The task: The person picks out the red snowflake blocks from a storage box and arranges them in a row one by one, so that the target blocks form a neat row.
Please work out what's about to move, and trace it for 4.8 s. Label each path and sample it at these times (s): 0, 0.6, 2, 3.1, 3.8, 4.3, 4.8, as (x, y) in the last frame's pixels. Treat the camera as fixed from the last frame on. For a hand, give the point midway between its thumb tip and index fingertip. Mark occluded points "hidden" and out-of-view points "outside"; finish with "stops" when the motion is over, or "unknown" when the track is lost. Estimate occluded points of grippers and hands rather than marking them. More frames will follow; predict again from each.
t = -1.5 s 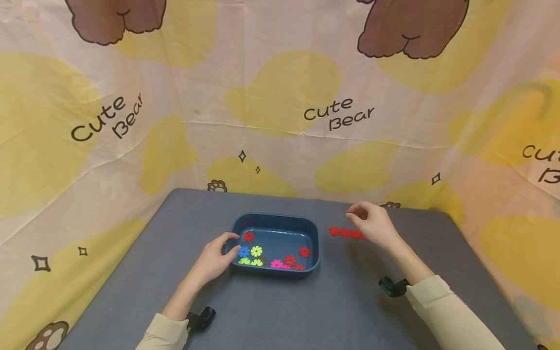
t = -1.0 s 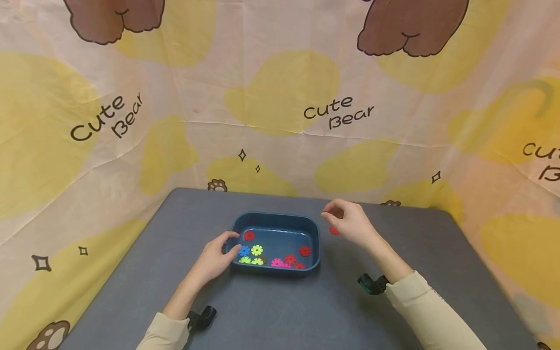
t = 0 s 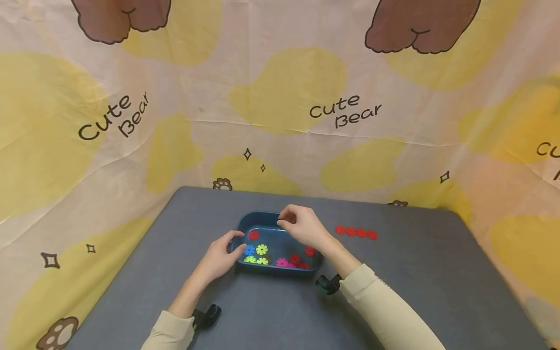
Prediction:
red snowflake block: (254, 235) (254, 235) (254, 236) (268, 245) (294, 234) (317, 228) (352, 229)
right hand: (275, 223) (257, 227) (249, 242) (261, 245) (289, 236) (314, 229) (350, 231)

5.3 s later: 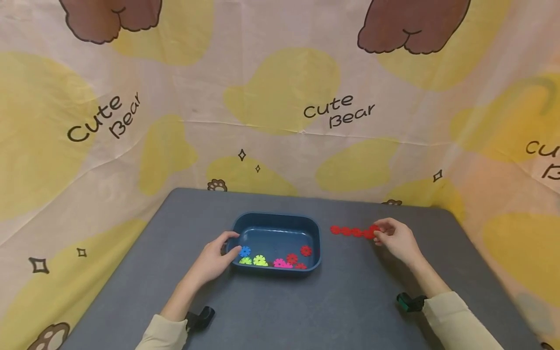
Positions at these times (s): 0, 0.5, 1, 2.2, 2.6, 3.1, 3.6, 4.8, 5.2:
red snowflake block: (291, 259) (291, 259) (291, 259) (291, 259) (291, 259) (291, 259) (291, 259) (280, 253) (279, 249)
right hand: (372, 230) (378, 234) (378, 234) (327, 228) (301, 236) (283, 244) (276, 251) stops

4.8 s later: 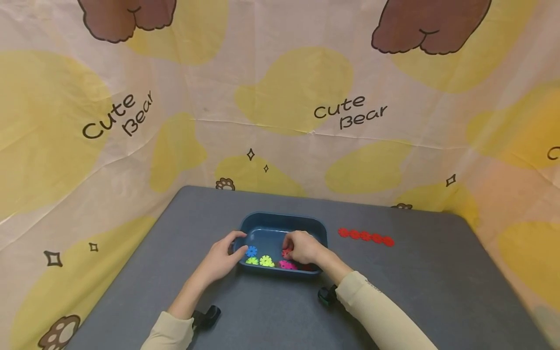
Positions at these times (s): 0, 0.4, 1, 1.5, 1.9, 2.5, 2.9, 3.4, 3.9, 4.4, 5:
red snowflake block: (287, 254) (286, 250) (300, 244) (323, 242) (350, 243) (383, 242) (399, 241) stops
right hand: (281, 255) (281, 252) (294, 246) (319, 244) (346, 245) (381, 244) (395, 240) (398, 242) (397, 242) (384, 237) (348, 240)

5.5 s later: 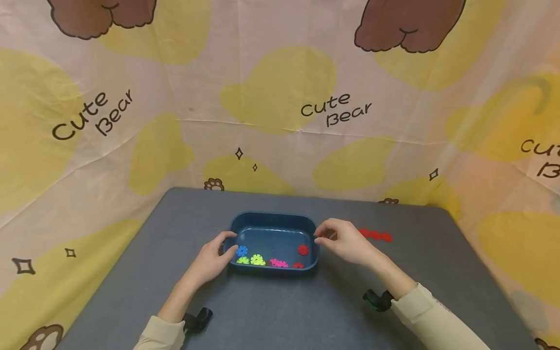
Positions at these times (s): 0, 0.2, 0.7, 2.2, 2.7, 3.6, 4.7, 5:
red snowflake block: (298, 265) (298, 265) (298, 265) (288, 253) (283, 252) (279, 251) (278, 246) (286, 241)
right hand: (312, 242) (302, 246) (284, 253) (279, 252) (277, 253) (274, 253) (275, 245) (283, 240)

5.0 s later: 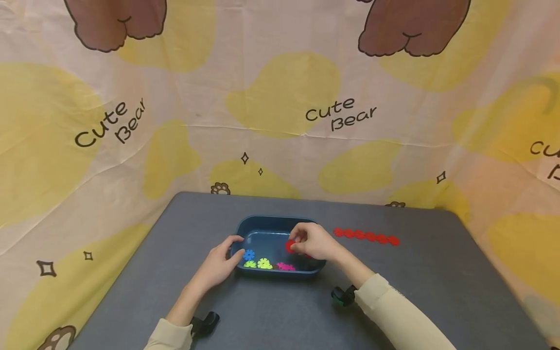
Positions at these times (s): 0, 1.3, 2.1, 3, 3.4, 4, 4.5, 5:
red snowflake block: (291, 246) (380, 241) (404, 242) stops
right hand: (287, 246) (379, 240) (402, 240) (393, 232) (370, 229) (330, 231) (304, 232) (289, 240)

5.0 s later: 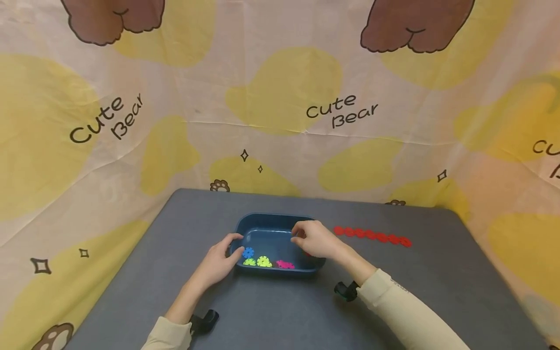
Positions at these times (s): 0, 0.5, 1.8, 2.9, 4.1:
red snowflake block: hidden hidden (291, 253) (285, 254) (333, 243)
right hand: (288, 239) (286, 244) (280, 245) (279, 255) (330, 244)

